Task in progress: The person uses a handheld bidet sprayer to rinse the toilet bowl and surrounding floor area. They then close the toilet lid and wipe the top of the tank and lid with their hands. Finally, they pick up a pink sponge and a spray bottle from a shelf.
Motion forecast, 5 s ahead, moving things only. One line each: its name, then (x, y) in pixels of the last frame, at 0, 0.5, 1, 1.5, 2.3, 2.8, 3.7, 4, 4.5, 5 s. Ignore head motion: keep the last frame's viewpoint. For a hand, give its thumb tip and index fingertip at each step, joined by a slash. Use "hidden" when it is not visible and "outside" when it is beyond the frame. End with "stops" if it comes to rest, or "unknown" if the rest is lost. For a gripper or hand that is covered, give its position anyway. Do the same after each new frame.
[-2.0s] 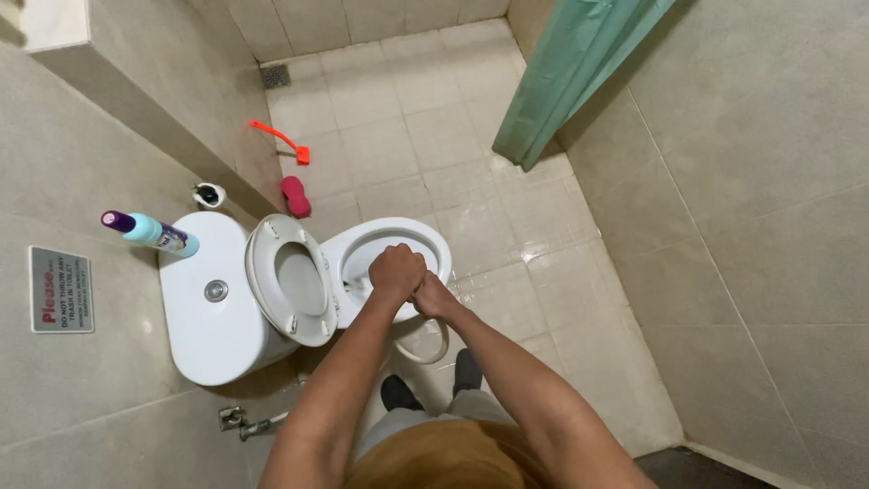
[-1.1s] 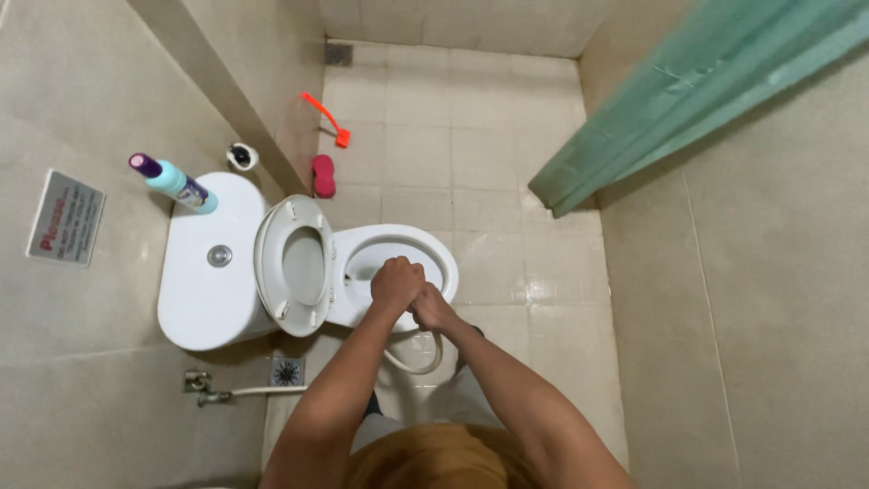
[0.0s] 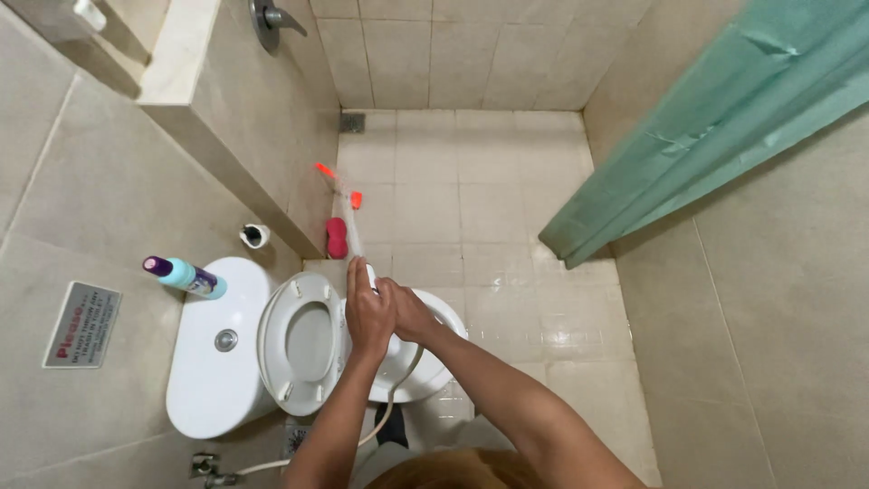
white handheld bidet sprayer with hose: (372, 278) (299, 279) (288, 286) (327, 298) (420, 317) (490, 337) (546, 358) (556, 363) (567, 369) (549, 356)
left hand: (380, 280)/(361, 259) (303, 283)/(285, 257) (293, 291)/(277, 265) (333, 300)/(323, 281) (424, 314)/(418, 299) (486, 328)/(482, 311) (548, 351)/(550, 334) (557, 357)/(561, 339) (568, 363)/(574, 344) (549, 352)/(554, 332)
right hand: (373, 304)/(374, 285) (308, 298)/(308, 289) (299, 310)/(298, 301) (333, 319)/(335, 314) (423, 332)/(419, 324) (485, 346)/(482, 343) (541, 370)/(542, 367) (547, 378)/(550, 367) (558, 378)/(561, 367) (540, 369)/(544, 355)

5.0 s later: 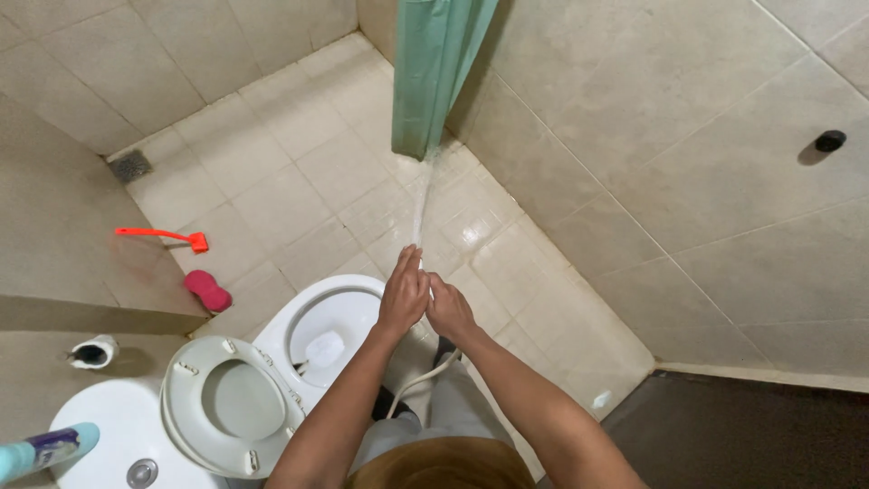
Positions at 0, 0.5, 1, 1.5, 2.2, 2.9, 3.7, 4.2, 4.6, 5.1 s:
white handheld bidet sprayer with hose: (425, 273) (351, 289) (301, 302) (358, 270) (309, 287) (376, 253) (385, 241) (362, 242) (353, 243) (349, 239)
left hand: (421, 271)/(417, 251) (347, 287)/(337, 272) (299, 305)/(290, 288) (354, 269)/(348, 251) (303, 288)/(296, 268) (371, 252)/(367, 231) (381, 242)/(379, 215) (358, 248)/(355, 218) (349, 249)/(346, 218) (342, 245)/(339, 213)
right hand: (424, 289)/(423, 275) (355, 303)/(352, 295) (312, 319)/(310, 314) (361, 288)/(359, 274) (315, 301)/(313, 295) (376, 270)/(373, 256) (385, 255)/(382, 241) (364, 257)/(362, 243) (356, 259)/(354, 243) (350, 254)/(351, 244)

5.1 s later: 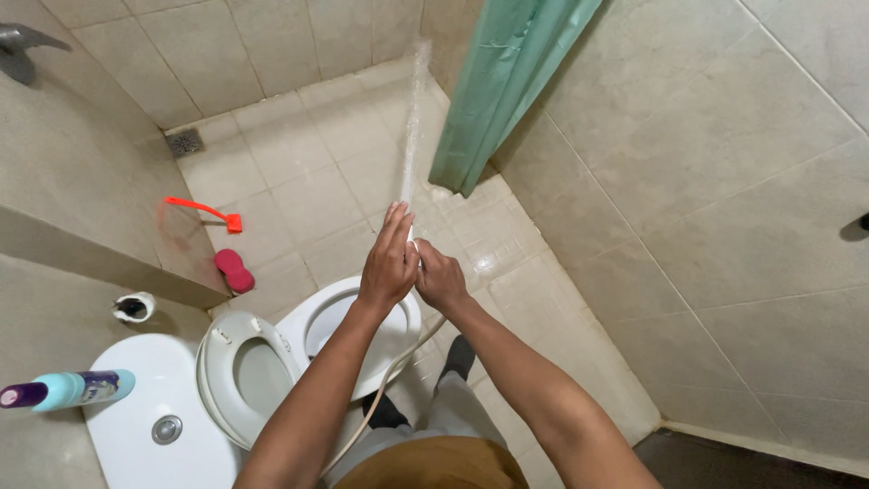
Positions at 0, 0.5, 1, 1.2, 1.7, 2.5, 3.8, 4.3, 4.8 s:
white handheld bidet sprayer with hose: (413, 239) (377, 235) (300, 231) (294, 228) (379, 196) (345, 204) (357, 208) (377, 221) (325, 241)
left hand: (409, 243)/(409, 213) (373, 239)/(368, 209) (293, 235)/(284, 210) (286, 229)/(278, 208) (373, 198)/(368, 175) (337, 206)/(331, 182) (351, 208)/(344, 186) (371, 219)/(364, 200) (319, 242)/(311, 222)
right hand: (410, 254)/(411, 244) (376, 253)/(378, 240) (307, 252)/(321, 240) (302, 248)/(314, 236) (382, 218)/(394, 208) (349, 223)/(362, 213) (364, 229)/(374, 216) (383, 238)/(391, 227) (333, 260)/(340, 246)

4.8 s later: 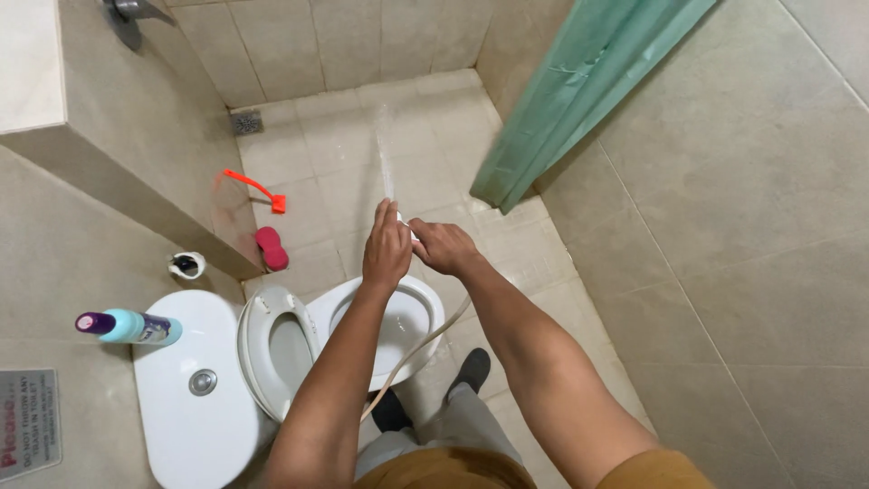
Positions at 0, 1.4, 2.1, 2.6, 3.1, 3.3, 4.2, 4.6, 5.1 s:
white handheld bidet sprayer with hose: (403, 223) (478, 238) (425, 234) (445, 236) (432, 238) (404, 242) (401, 243) (471, 244) (436, 247)
left hand: (400, 222)/(393, 203) (476, 231)/(467, 211) (421, 229)/(410, 207) (438, 226)/(430, 205) (428, 231)/(417, 212) (396, 236)/(385, 216) (398, 237)/(385, 219) (468, 237)/(459, 219) (432, 241)/(422, 223)
right hand: (408, 241)/(414, 230) (475, 248)/(479, 237) (422, 246)/(426, 233) (441, 245)/(446, 234) (432, 249)/(435, 238) (401, 254)/(405, 241) (402, 256)/(407, 245) (468, 256)/(471, 243) (434, 259)/(441, 249)

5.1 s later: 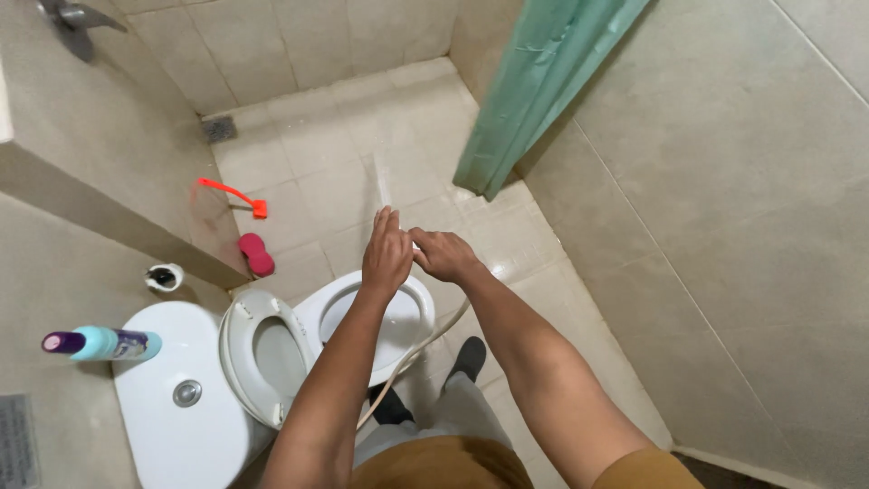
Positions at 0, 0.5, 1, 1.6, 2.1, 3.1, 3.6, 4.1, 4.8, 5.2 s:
white handheld bidet sprayer with hose: (409, 238) (319, 264) (280, 280) (350, 254) (455, 237) (483, 228) (492, 219) (490, 218) (486, 218) (446, 223)
left hand: (404, 233)/(394, 215) (310, 259)/(298, 240) (271, 277)/(259, 258) (345, 248)/(334, 231) (450, 231)/(443, 210) (480, 220)/(475, 197) (490, 215)/(487, 190) (487, 213)/(484, 188) (484, 213)/(481, 187) (442, 217)/(438, 191)
right hand: (407, 250)/(414, 240) (317, 277)/(324, 264) (281, 296)/(290, 280) (349, 268)/(359, 255) (452, 249)/(459, 239) (479, 239)/(481, 227) (486, 233)/(490, 220) (483, 231)/(488, 218) (480, 231)/(484, 218) (444, 234)/(446, 221)

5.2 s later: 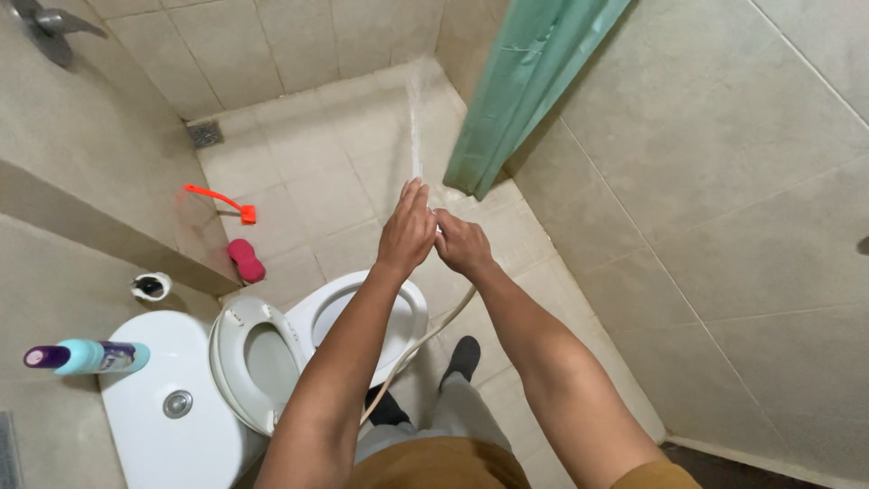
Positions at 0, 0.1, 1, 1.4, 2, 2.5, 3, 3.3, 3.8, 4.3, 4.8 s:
white handheld bidet sprayer with hose: (433, 219) (420, 220) (338, 246) (309, 257) (312, 259) (409, 233) (465, 232) (469, 248) (469, 261) (491, 285) (526, 315)
left hand: (428, 212)/(423, 187) (415, 214)/(409, 189) (329, 240)/(320, 220) (302, 257)/(291, 235) (304, 257)/(295, 236) (402, 224)/(396, 204) (462, 223)/(457, 203) (465, 238)/(464, 218) (467, 249)/(466, 228) (490, 273)/(489, 253) (526, 302)/(527, 283)
right hand: (431, 230)/(433, 216) (417, 232)/(420, 218) (335, 259)/(340, 243) (311, 274)/(321, 259) (315, 277)/(327, 262) (405, 247)/(409, 229) (461, 246)/(464, 230) (463, 259)/(468, 248) (462, 269)/(470, 259) (485, 293)/(492, 282) (520, 323)/(526, 312)

